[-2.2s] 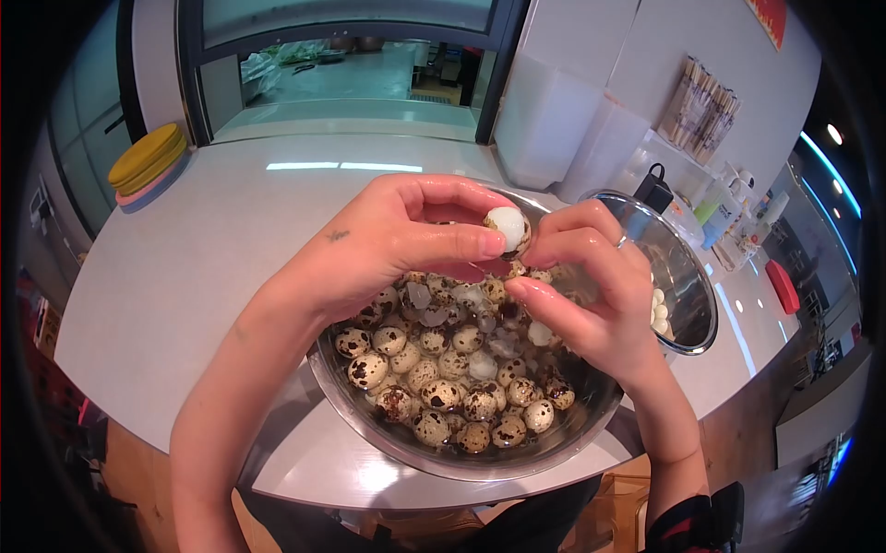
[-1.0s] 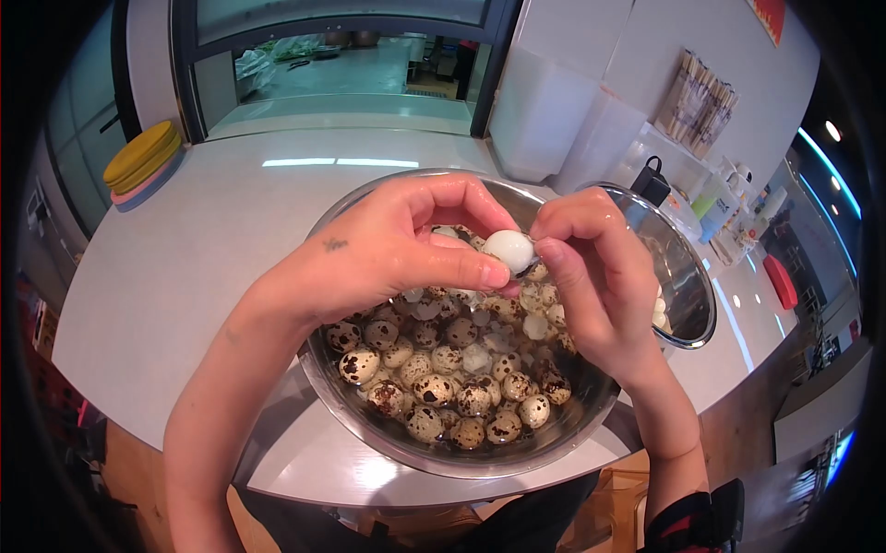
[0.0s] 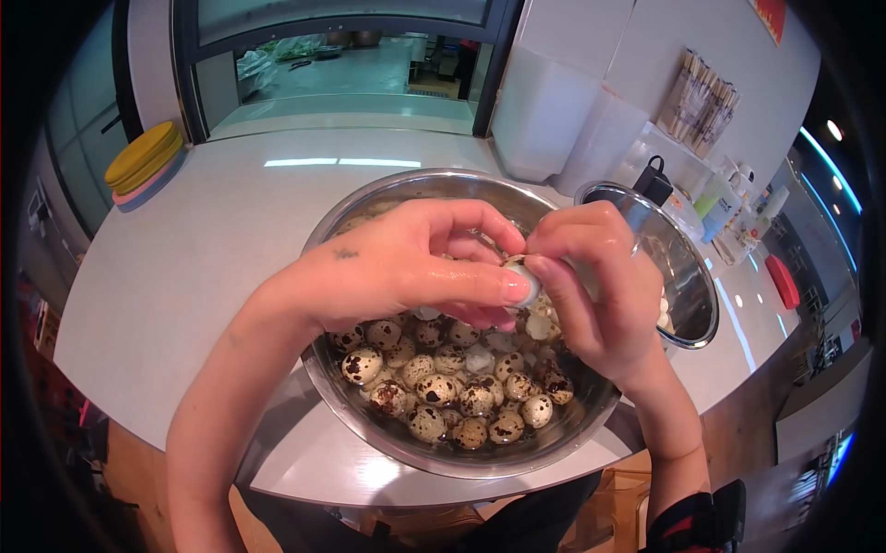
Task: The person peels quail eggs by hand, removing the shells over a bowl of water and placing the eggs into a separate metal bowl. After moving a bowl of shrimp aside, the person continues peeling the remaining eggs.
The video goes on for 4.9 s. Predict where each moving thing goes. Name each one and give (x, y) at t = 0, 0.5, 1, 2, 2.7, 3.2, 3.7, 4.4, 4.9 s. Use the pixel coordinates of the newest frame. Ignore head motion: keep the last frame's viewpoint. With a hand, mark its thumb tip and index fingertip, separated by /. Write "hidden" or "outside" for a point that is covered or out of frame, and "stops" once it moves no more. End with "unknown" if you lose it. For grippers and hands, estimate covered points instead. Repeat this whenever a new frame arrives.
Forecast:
quail egg: (519, 283) (509, 262) (468, 252) (468, 306) hidden hidden hidden hidden hidden
left hand: (524, 290)/(517, 260) (517, 252)/(522, 239) (493, 237)/(512, 233) (480, 335)/(468, 321) (614, 203)/(591, 190) (445, 298)/(430, 294) (469, 310)/(450, 319) (453, 286)/(463, 286) (449, 303)/(467, 277)
right hand: (530, 264)/(542, 247) (557, 232)/(565, 222) (591, 211)/(592, 207) (537, 234)/(540, 228) (502, 317)/(493, 305) (482, 341)/(466, 318) (464, 337)/(453, 294) (478, 276)/(469, 259) (479, 269)/(479, 261)

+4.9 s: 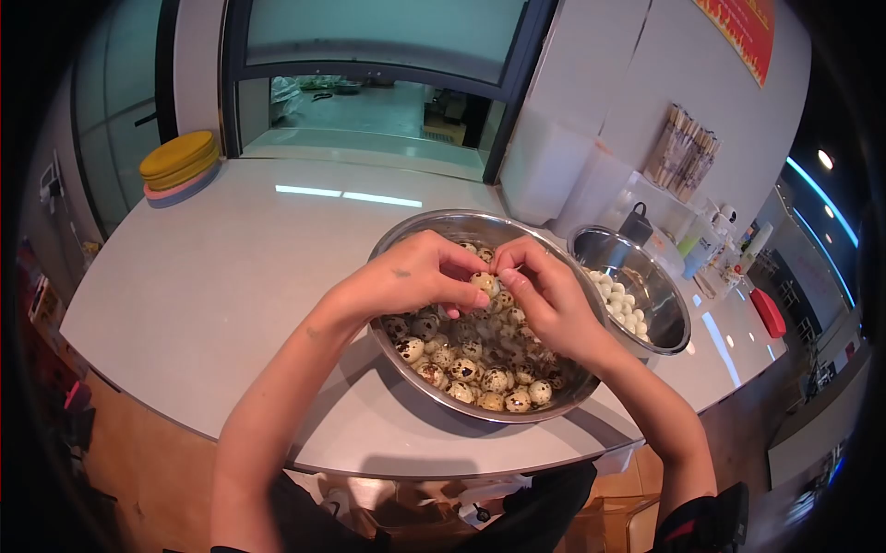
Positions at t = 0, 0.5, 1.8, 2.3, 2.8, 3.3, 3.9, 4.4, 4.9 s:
quail egg: (485, 286) (484, 288) (486, 270) (481, 271) (481, 260) (484, 268) (484, 266) (484, 275) (477, 256)
left hand: (483, 299)/(493, 285) (486, 303)/(490, 282) (483, 289)/(491, 267) (487, 289)/(477, 269) (482, 277)/(479, 265) (485, 279)/(486, 263) (480, 281)/(481, 255) (482, 296)/(475, 262) (477, 275)/(480, 236)
right hand: (503, 278)/(503, 272) (504, 284)/(497, 274) (505, 283)/(504, 273) (498, 287)/(504, 273) (498, 288)/(502, 276) (501, 286)/(504, 273) (502, 277)/(507, 257) (502, 269)/(508, 262) (500, 266)/(505, 254)

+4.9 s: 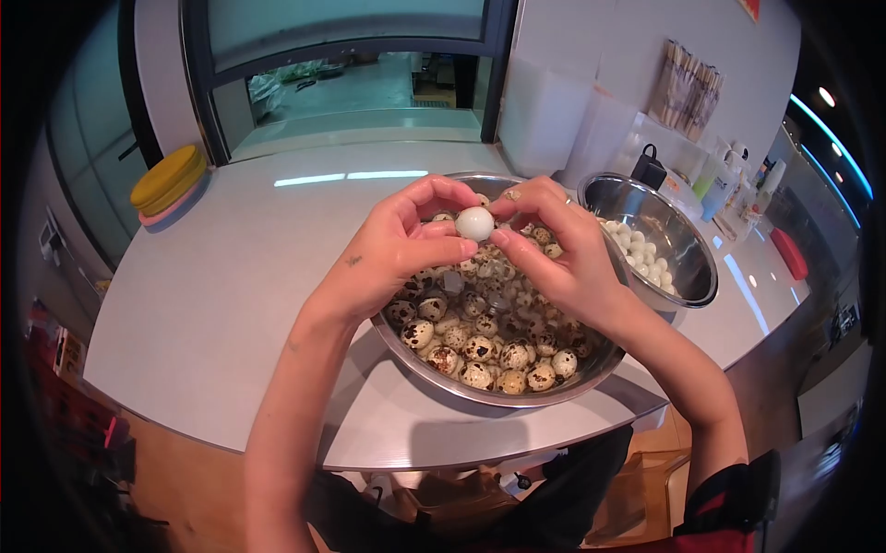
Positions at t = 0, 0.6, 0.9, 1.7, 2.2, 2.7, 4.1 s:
quail egg: (475, 224) (484, 239) (482, 241) (489, 243) (498, 257) (483, 237) (492, 262)
left hand: (477, 246)/(475, 201) (486, 246)/(478, 214) (484, 250)/(482, 203) (486, 261)/(491, 218) (490, 259)/(497, 232) (486, 258)/(493, 215) (491, 278)/(497, 243)
right hand: (502, 232)/(505, 217) (513, 228)/(517, 218) (530, 214)/(534, 206) (529, 217)/(536, 212) (508, 247)/(518, 235) (537, 209)/(545, 198) (503, 253)/(516, 242)

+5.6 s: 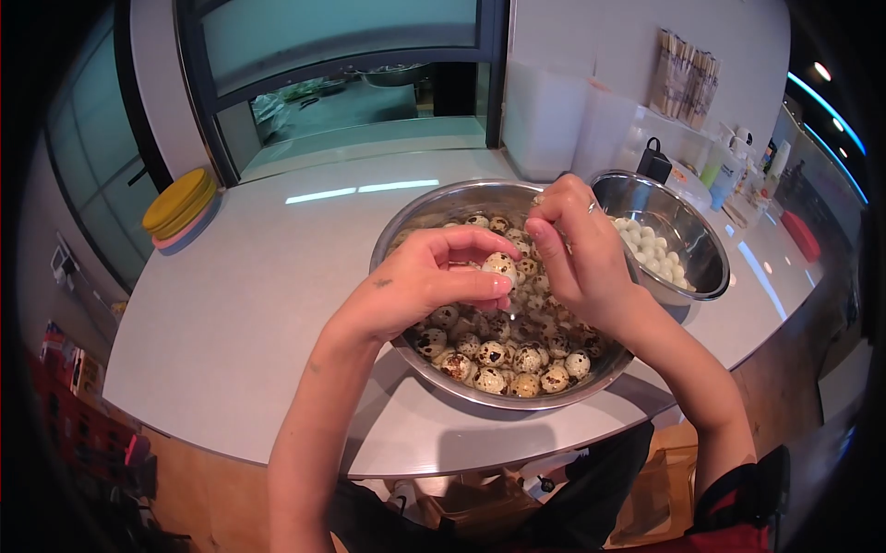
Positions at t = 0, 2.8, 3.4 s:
left hand: (508, 274)/(514, 258) (473, 314)/(490, 306) (533, 264)/(532, 292)
right hand: (525, 234)/(536, 227) (502, 283)/(500, 265) (544, 263)/(544, 256)

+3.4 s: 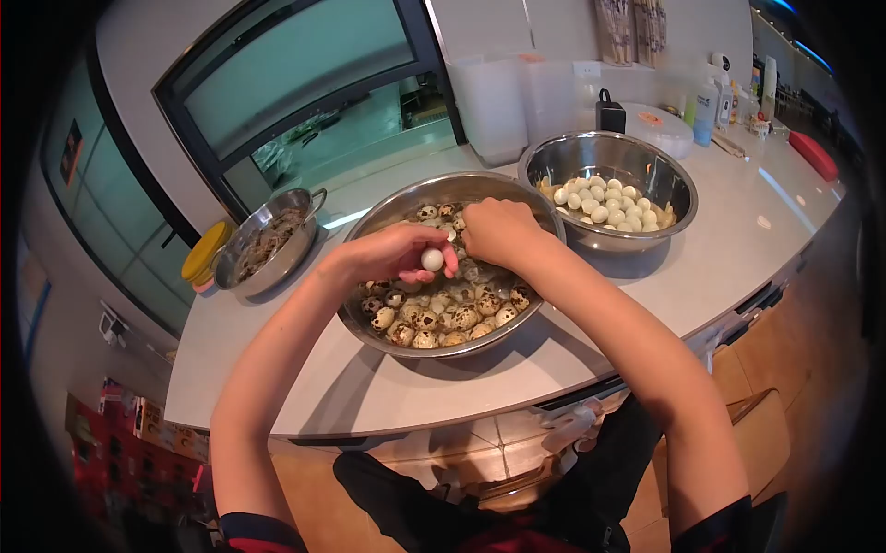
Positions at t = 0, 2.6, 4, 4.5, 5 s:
left hand: (448, 242)/(452, 266) (583, 172)/(578, 167) unknown
right hand: (474, 238)/(478, 232) (459, 296)/(462, 272) unknown

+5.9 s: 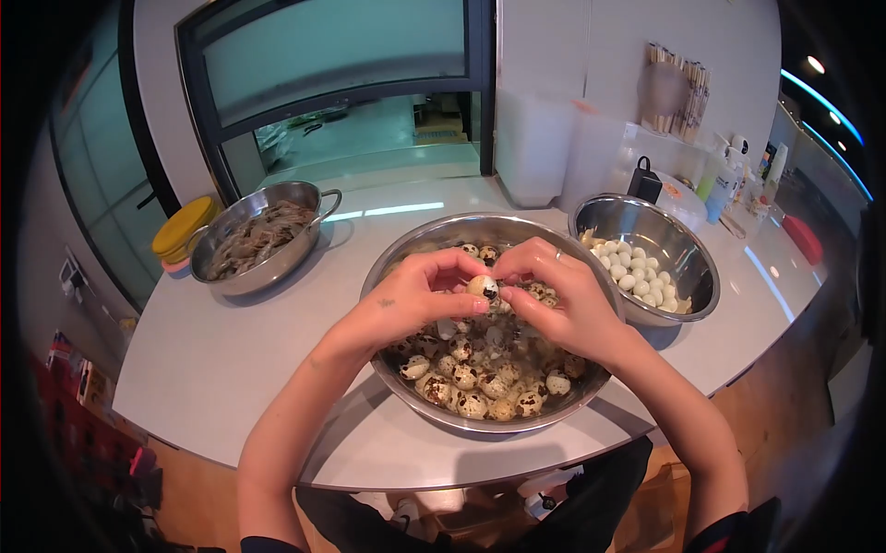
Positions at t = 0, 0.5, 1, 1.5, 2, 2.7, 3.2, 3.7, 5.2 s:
quail egg: (483, 289) (481, 287) (485, 285) (487, 275) (478, 288) (473, 277) (466, 279) (460, 280) (509, 294)
left hand: (488, 307)/(490, 288) (488, 300)/(478, 282) (485, 289)/(489, 270) (479, 276)/(494, 254) (486, 295)/(493, 275) (471, 266)/(481, 255) (479, 277)/(492, 281) (482, 280)/(489, 289) (507, 280)/(512, 260)
right hand: (508, 292)/(508, 280) (505, 300)/(506, 291) (507, 309)/(502, 290) (505, 297)/(512, 280) (503, 315)/(501, 301) (510, 299)/(513, 287) (513, 296)/(511, 287) (530, 273)/(534, 263) (530, 289)/(523, 274)

